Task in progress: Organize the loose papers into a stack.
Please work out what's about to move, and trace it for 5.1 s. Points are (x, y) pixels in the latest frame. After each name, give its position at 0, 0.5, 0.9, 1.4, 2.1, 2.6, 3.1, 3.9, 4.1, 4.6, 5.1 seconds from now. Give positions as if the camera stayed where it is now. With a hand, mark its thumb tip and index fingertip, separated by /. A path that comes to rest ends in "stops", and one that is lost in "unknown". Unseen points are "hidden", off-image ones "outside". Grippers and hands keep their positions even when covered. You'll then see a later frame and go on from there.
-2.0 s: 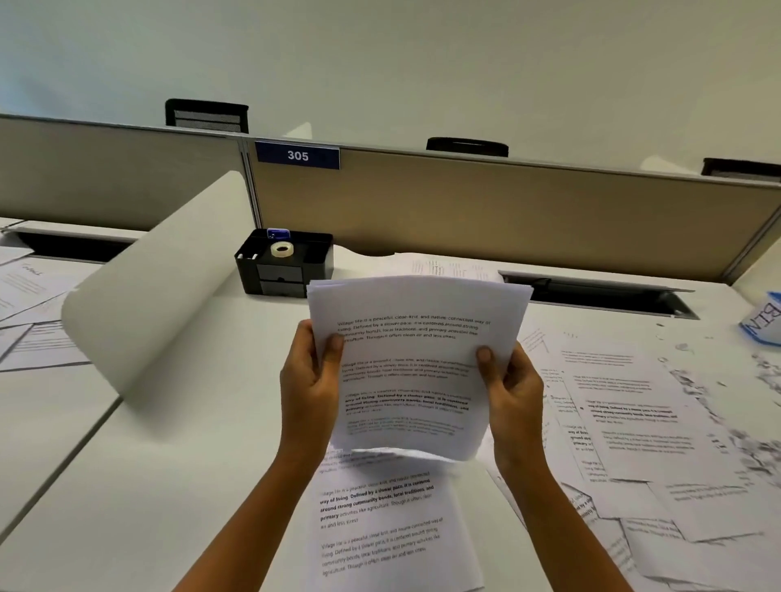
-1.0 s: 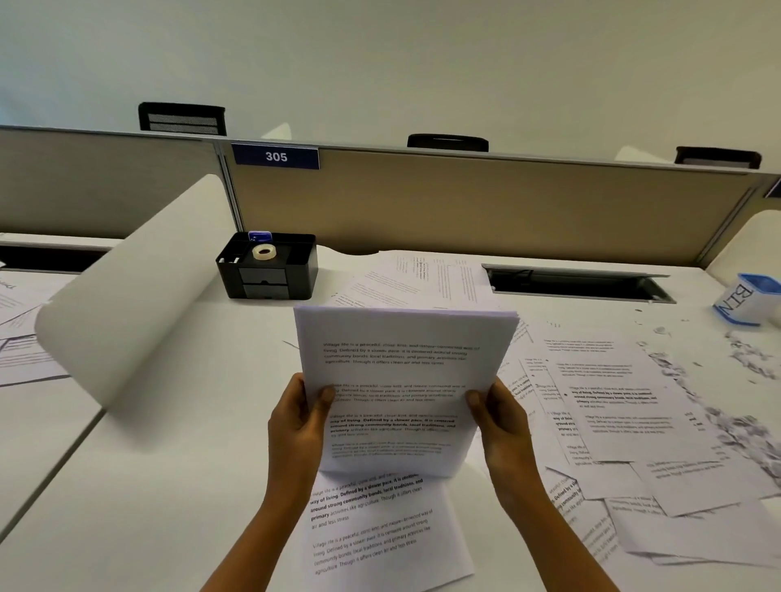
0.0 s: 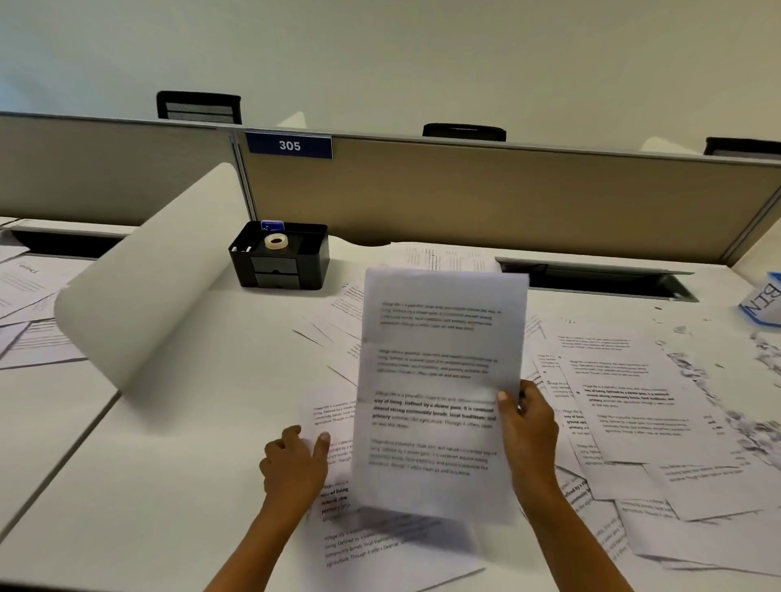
thick stack of printed papers: (439, 393) (378, 466) (364, 467) (352, 405) (347, 321) (358, 356) (368, 360) (353, 398) (343, 404) (312, 412) (348, 410)
loose printed sheet: hidden (436, 328) (436, 328) (436, 328) (436, 328) (436, 328) (436, 328) (436, 328) (432, 316) (400, 354) (412, 367)
left hand: (323, 434)/(296, 429) (344, 426)/(297, 408) (321, 438)/(292, 426) (312, 367)/(300, 351) (258, 321)/(259, 323) (279, 327)/(285, 330) (298, 360)/(300, 360) (304, 414)/(297, 409) (294, 421)/(289, 418) (265, 427)/(257, 424) (298, 423)/(294, 417)
right hand: (499, 392)/(497, 388) (431, 440)/(446, 424) (407, 441)/(424, 421) (394, 404)/(408, 397) (404, 334)/(408, 318) (421, 341)/(422, 325) (429, 369)/(424, 359) (452, 377)/(453, 368) (427, 375)/(463, 350) (432, 415)/(435, 364) (439, 439)/(468, 373)

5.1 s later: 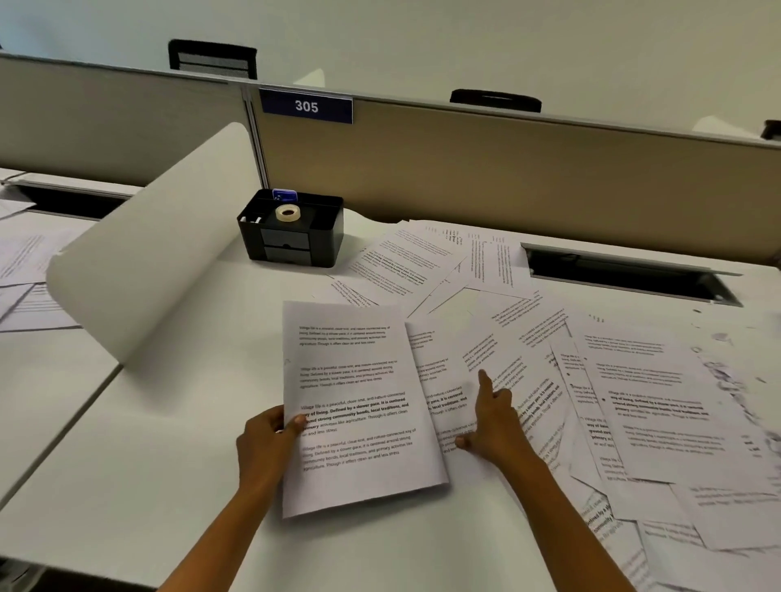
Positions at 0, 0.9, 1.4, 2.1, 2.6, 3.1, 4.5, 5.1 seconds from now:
thick stack of printed papers: (356, 403) (384, 411) (399, 367) (409, 358) (409, 356) (416, 399) (421, 449) (424, 454)
bunch of overlapping printed sheets: (647, 400) (647, 400) (647, 400) (647, 400) (647, 400) (647, 400) (653, 432) (643, 422)
left hand: (303, 415)/(300, 406) (341, 418)/(330, 402) (337, 368)/(320, 345) (344, 337)/(343, 321) (341, 375)/(344, 367) (360, 391)/(356, 391) (374, 431)/(368, 429) (378, 431)/(372, 429)
right hand: (451, 440)/(487, 372) (427, 428)/(462, 398) (441, 386)/(445, 374) (473, 361)/(479, 352) (464, 391)/(473, 377) (528, 415)/(541, 390) (603, 504)/(639, 477) (629, 476)/(641, 455)

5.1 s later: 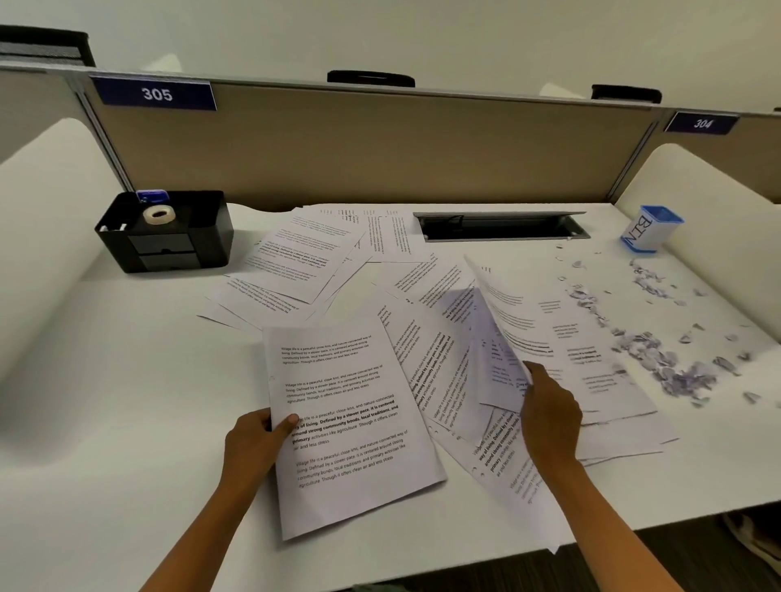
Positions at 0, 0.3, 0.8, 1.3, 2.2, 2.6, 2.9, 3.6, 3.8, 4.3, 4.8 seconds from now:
thick stack of printed papers: (347, 421) (342, 425) (340, 431) (348, 426) (350, 419) (339, 349) (344, 311) (331, 341) (330, 343) (327, 341) (343, 374)
bunch of overlapping printed sheets: (519, 342) (440, 370) (357, 389) (357, 389) (354, 385) hidden hidden hidden hidden hidden hidden
left hand: (297, 412)/(292, 413) (276, 392)/(283, 432) (290, 403)/(290, 423) (293, 419)/(287, 416) (291, 417)/(284, 406) (272, 389)/(278, 369) (263, 367)/(273, 359) (244, 313)/(228, 288) (257, 294)/(193, 241) (229, 275)/(206, 235) (263, 299)/(274, 294)
right hand: (517, 389)/(523, 369) (399, 407)/(388, 374) (330, 427)/(325, 423) (451, 393)/(466, 366) (475, 391)/(478, 375) (429, 353)/(422, 353) (413, 341)/(422, 322) (407, 327)/(417, 308) (406, 306)/(440, 269) (420, 282)/(413, 255) (426, 295)/(418, 292)

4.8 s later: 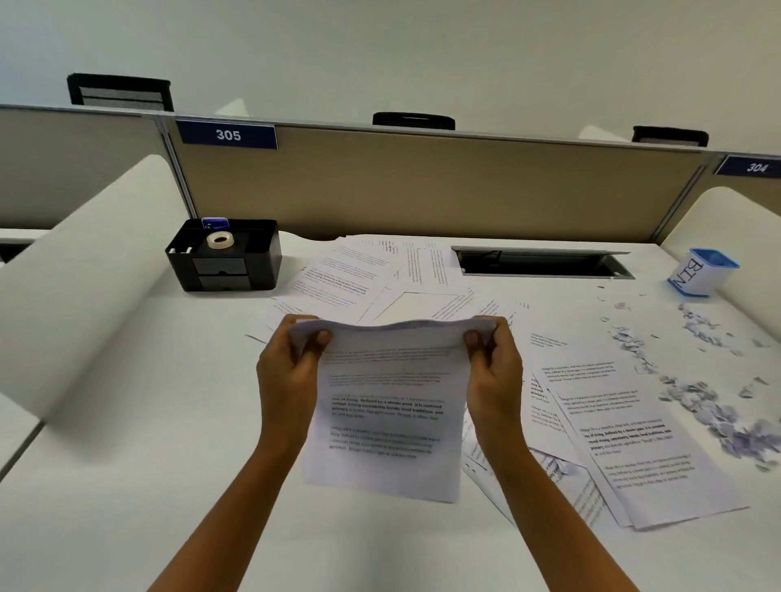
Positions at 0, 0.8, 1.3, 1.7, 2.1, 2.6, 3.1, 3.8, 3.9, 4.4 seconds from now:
thick stack of printed papers: (388, 403) (378, 352) (381, 367) (377, 374) (377, 372) (353, 345) (323, 329) (298, 346) (306, 345) (321, 339)
fanned printed sheets: (338, 281) (338, 281) (338, 281) (338, 281) (338, 281) (338, 281) (338, 281) (341, 244) (342, 239) (354, 240)
left hand: (319, 326)/(329, 321) (316, 329)/(309, 308) (312, 363)/(315, 348) (297, 374)/(308, 372) (307, 393)/(316, 388) (294, 355)/(299, 353) (274, 340)/(276, 335) (251, 355)/(251, 350) (257, 355)/(257, 349) (274, 341)/(273, 336)
right hand: (472, 331)/(464, 327) (445, 341)/(444, 326) (442, 363)/(446, 345) (441, 372)/(440, 361) (438, 387)/(439, 370) (404, 337)/(407, 326) (402, 275)/(405, 265) (377, 312)/(368, 286) (380, 305)/(382, 283) (370, 323)/(406, 292)

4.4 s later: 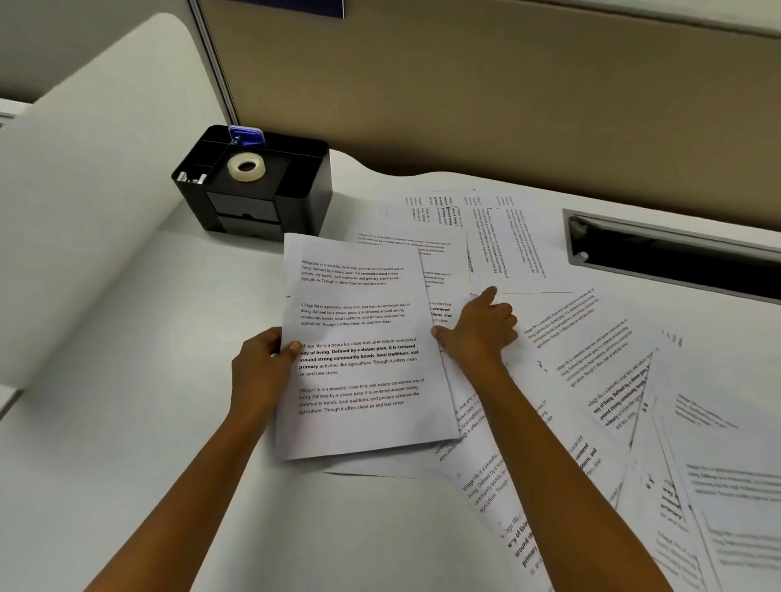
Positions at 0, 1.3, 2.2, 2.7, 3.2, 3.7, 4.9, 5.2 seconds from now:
thick stack of printed papers: (361, 344) (348, 348) (354, 346) (412, 367) (484, 450) (522, 511) (467, 581) (453, 497)
fanned printed sheets: (439, 281) (395, 246) (432, 214) (524, 173) (737, 268) (657, 237) hidden hidden
loose printed sheets: (384, 465) (341, 479) (287, 535) stops
left hand: (296, 341)/(298, 329) (283, 349)/(288, 336) (280, 341)/(294, 332) (324, 359)/(343, 331) (387, 503)/(389, 375) (393, 530)/(385, 451) outside/(332, 523) (338, 552)/(333, 508)
right hand: (434, 327)/(495, 289) (398, 339)/(432, 321) (418, 318)/(438, 286) (513, 363)/(522, 336) (639, 485)/(651, 463) (696, 564)/(703, 492) outside/(584, 551) (525, 580)/(530, 561)

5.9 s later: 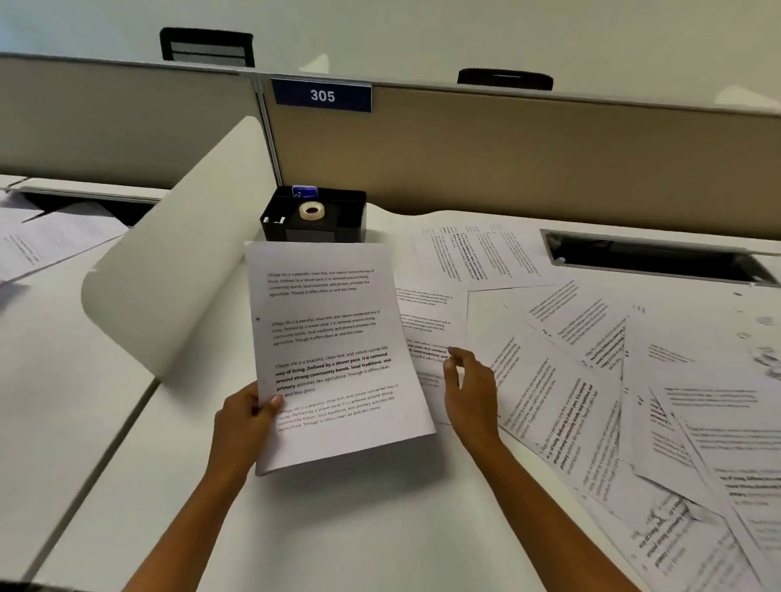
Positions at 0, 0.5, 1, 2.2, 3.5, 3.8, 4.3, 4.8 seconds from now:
thick stack of printed papers: (336, 352) (321, 347) (361, 379) (436, 333) (470, 364) (480, 354) (497, 357) (472, 359)
loose printed sheets: (430, 342) (394, 345) hidden hidden hidden hidden hidden hidden
left hand: (278, 397)/(280, 389) (267, 377)/(271, 369) (305, 378)/(295, 361) (369, 321)/(359, 313) (404, 377)/(400, 378) (404, 345)/(362, 308) (415, 292)/(415, 262) (391, 355)/(397, 345)
right hand: (448, 361)/(451, 347) (411, 399)/(407, 388) (407, 379)/(416, 397) (496, 349)/(516, 334) (522, 386)/(535, 367) (518, 372)/(557, 344) (572, 307)/(596, 266) (539, 363)/(561, 337)

